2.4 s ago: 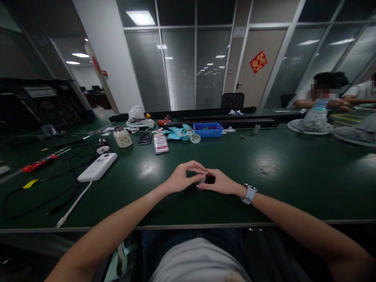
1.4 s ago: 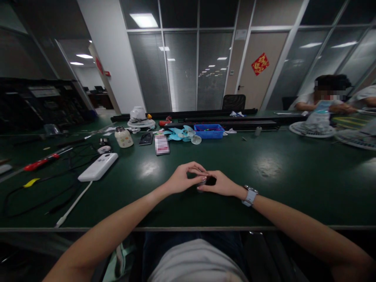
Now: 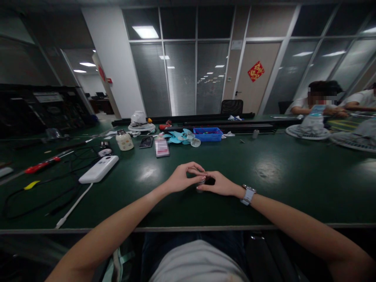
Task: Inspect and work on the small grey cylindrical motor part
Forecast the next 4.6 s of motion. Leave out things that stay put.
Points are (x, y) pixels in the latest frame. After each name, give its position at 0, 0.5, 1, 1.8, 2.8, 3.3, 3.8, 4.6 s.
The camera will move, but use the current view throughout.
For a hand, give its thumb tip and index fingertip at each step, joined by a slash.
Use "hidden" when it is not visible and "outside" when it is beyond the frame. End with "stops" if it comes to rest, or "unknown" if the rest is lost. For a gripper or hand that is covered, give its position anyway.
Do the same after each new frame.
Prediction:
small grey cylindrical motor part: (201, 184) (201, 184) (201, 184) (201, 185) (199, 165) (202, 169) (204, 174) (208, 182)
left hand: (205, 179)/(204, 172) (205, 179)/(204, 172) (205, 179)/(204, 172) (205, 179)/(205, 173) (199, 161)/(196, 160) unknown
right hand: (198, 190)/(195, 182) (198, 190)/(195, 183) (198, 189)/(194, 182) (198, 189)/(195, 182) (195, 170)/(195, 165) unknown

